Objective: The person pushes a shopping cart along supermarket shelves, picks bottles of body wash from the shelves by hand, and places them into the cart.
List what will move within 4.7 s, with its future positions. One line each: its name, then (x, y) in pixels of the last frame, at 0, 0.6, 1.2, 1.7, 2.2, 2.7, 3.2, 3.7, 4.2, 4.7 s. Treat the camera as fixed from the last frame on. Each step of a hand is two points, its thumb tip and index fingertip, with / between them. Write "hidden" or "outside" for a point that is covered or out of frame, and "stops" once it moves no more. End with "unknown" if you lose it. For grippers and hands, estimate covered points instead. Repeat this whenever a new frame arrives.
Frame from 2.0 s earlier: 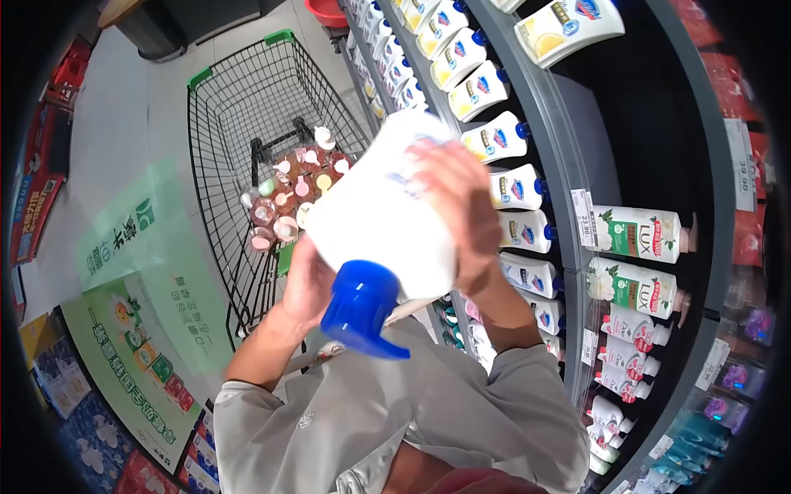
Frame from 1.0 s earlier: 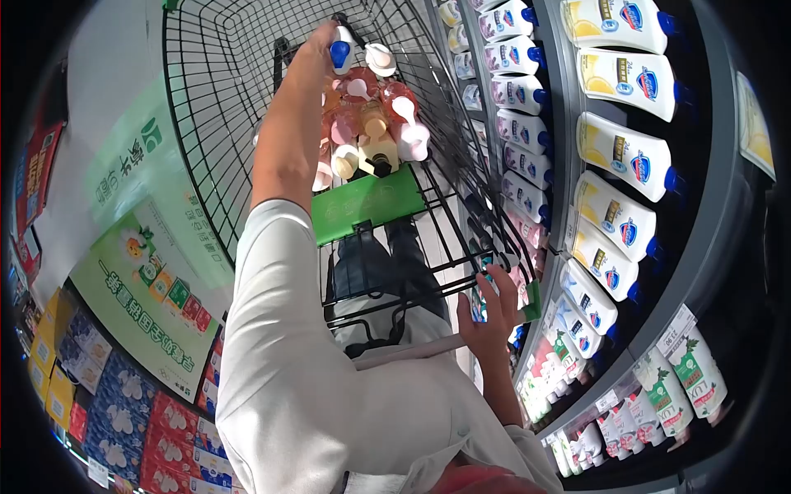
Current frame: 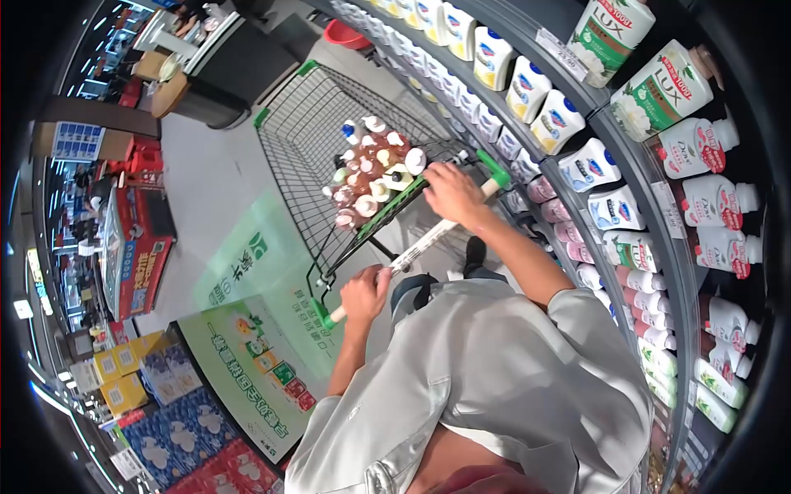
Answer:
wire shopping cart with green trim: (365, 179) (332, 239) (318, 295) (304, 337) (287, 333) (268, 297) (277, 249) (251, 209) (239, 174) (280, 138)
left hand: (387, 271)/(380, 269) (380, 298)/(364, 297) (329, 338)/(327, 333) (272, 352)/(275, 349) (258, 345)/(256, 342) (237, 291)/(238, 286) (226, 240)/(229, 236) (232, 181)/(234, 179) (232, 155)/(234, 154) (251, 114)/(253, 116)
right hand: (428, 191)/(428, 176) (417, 239)/(430, 233) (384, 334)/(392, 317) (346, 399)/(354, 388) (321, 401)/(326, 391) (258, 356)/(273, 348) (220, 250)/(230, 242) (223, 205)/(235, 196) (215, 160)/(228, 156) (240, 118)/(247, 117)

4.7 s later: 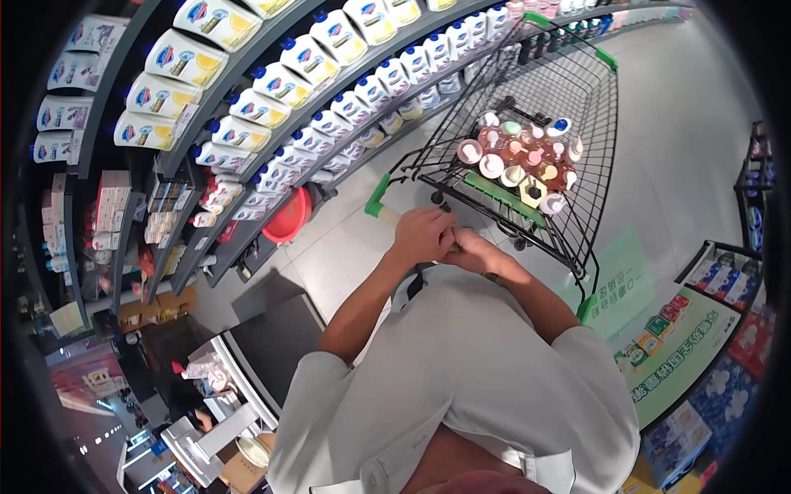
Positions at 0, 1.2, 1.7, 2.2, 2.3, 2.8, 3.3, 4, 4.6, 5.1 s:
wire shopping cart with green trim: (519, 154) (459, 95) (481, 115) (498, 128) (501, 129) (506, 128) (514, 114) (532, 75) (567, 50) (604, 41)
white lemon-label bottle with blue pump: hidden (372, 46) (361, 27) (370, 46) (416, 60) (507, 115) (510, 121) (580, 69) stops
left hand: (444, 232)/(451, 224) (343, 19)/(333, 16) (360, 24)/(342, 12) (392, 11)/outside (438, 15)/(433, 1) (516, 93)/(527, 80) (501, 84)/(516, 75) (446, 93)/(444, 90) (508, 58)/(499, 58) (544, 49)/(538, 48)
right hand: (437, 262)/(436, 251) (391, 215)/(411, 180) (462, 242)/(496, 216) (474, 240)/(500, 216) (476, 238)/(502, 215) (488, 241)/(519, 221) (491, 237)/(521, 218) (526, 178)/(550, 167) (585, 141)/(597, 134) (617, 125)/(626, 115)

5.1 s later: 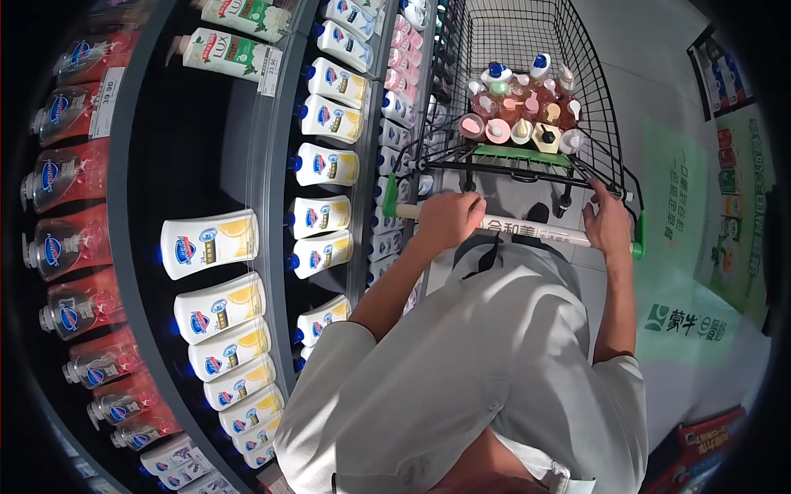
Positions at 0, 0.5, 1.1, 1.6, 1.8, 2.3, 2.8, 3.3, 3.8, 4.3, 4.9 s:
wire shopping cart with green trim: (519, 111) (519, 93) (517, 93) (523, 95) (526, 91) (529, 84) (521, 59) (518, 31) outside outside outside
white and light-blue bottle with blue pump: (345, 47) (344, 47) (344, 43) (473, 48) (478, 69) outside stops
left hand: (483, 207)/(476, 204) (341, 32)/(316, 45) (363, 25)/(342, 24) (480, 30)/(468, 12) (486, 56)/(480, 41) (477, 71)/(469, 62) (467, 166)/(460, 166) (465, 93)/(463, 95) (474, 27)/(468, 35) (484, 3)/(479, 7) outside
right hand: (591, 208)/(593, 181) (592, 192)/(592, 168) (588, 191)/(592, 170) (588, 188)/(591, 167) (589, 185)/(593, 164) (588, 185)/(594, 164) (582, 165)/(590, 146) (575, 115)/(585, 101) (575, 53)/(582, 43) (580, 21)/(582, 14) (580, 18)/(583, 13)

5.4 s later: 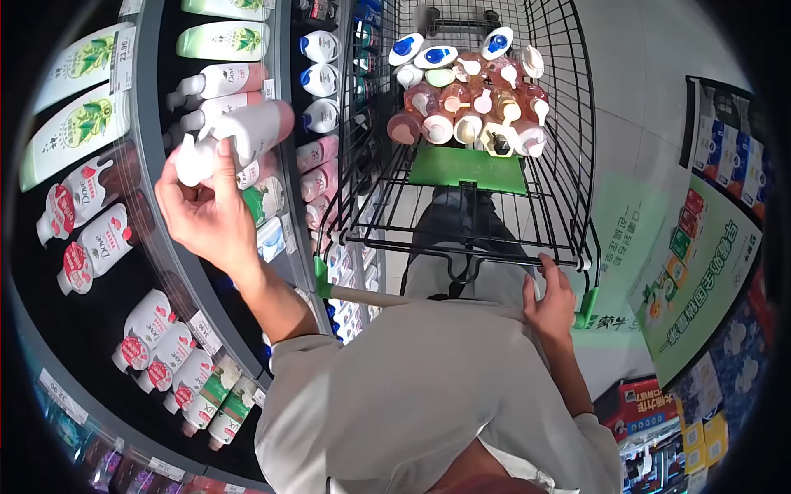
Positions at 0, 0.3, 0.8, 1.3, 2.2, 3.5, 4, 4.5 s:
wire shopping cart with green trim: (467, 130) (475, 123) (471, 109) (465, 102) (471, 104) (471, 92) outside outside
white and pink pump bottle: (241, 133) (435, 12) (467, 44) outside stops
pale green leaf-label bottle: (224, 42) (224, 42) (224, 42) (230, 48) (438, 12) outside stops
left hand: (229, 127)/(195, 127) (431, 16)/outside (470, 40)/(465, 29) (219, 40)/(183, 47) (439, 9)/outside (395, 237)/(392, 240) (389, 113)/(385, 121) outside/(379, 7)
right hand: (531, 278)/(542, 254) (532, 276)/(544, 252) (534, 270)/(547, 245) (538, 265)/(549, 237) (537, 262)/(549, 237) (541, 228)/(556, 201) (551, 106)/(563, 79) (548, 3)/outside

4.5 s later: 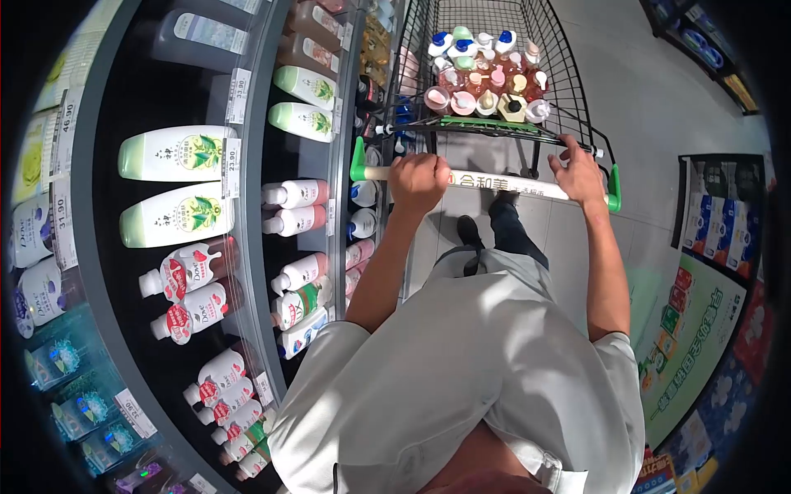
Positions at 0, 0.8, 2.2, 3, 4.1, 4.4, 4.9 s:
wire shopping cart with green trim: (487, 93) (494, 48) (495, 47) (497, 36) outside outside outside
frosted brown rectangular bottle: (319, 21) (319, 21) (449, 4) outside stops
left hand: (442, 161)/(435, 170) (350, 24)/(317, 21) outside (485, 18)/(483, 6) (433, 52)/(428, 54) (429, 19)/(415, 22) outside
right hand: (553, 160)/(560, 140) (560, 121)/(567, 104) (561, 123)/(566, 105) (563, 116)/(568, 102) (552, 58)/(559, 47) (546, 31)/(554, 22) outside

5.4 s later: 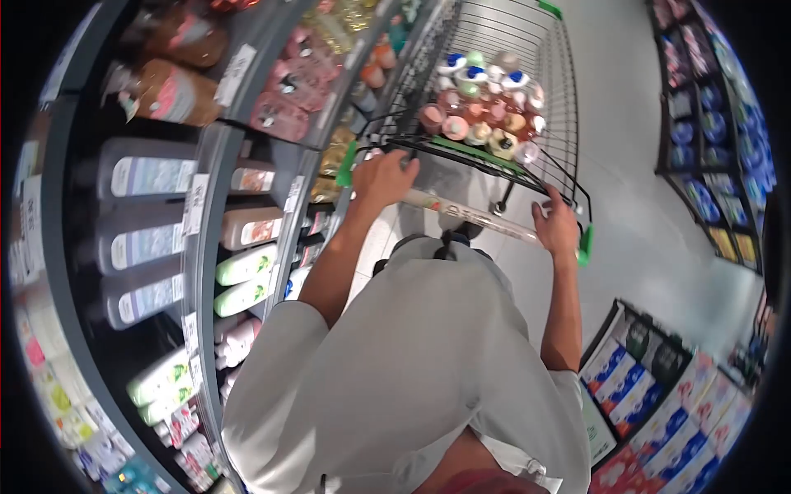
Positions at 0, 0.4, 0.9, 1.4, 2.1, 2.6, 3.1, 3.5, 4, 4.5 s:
wire shopping cart with green trim: (482, 111) (477, 106) (480, 104) (500, 102) (536, 92) (529, 95) (511, 88) (507, 71) (498, 43) (505, 26)
clear pink bottle: (279, 119) (279, 116) (277, 132) (491, 18) (538, 78) (543, 66) stops
left hand: (413, 163)/(400, 157) (294, 125)/(267, 122) (295, 127)/(274, 120) (503, 27)/(495, 20) (532, 79)/(542, 68) (527, 91)/(530, 81) (448, 177)/(446, 169) (450, 156)/(448, 146) (469, 91)/(464, 88) (484, 53)/(474, 59)
right hand: (534, 207)/(545, 187) (538, 201)/(546, 181) (535, 202)/(544, 181) (540, 201)/(547, 181) (548, 199)/(561, 179) (544, 197)/(558, 176) (542, 193)/(552, 177) (555, 174)/(562, 165) (561, 125)/(568, 114) (567, 91)/(573, 84)

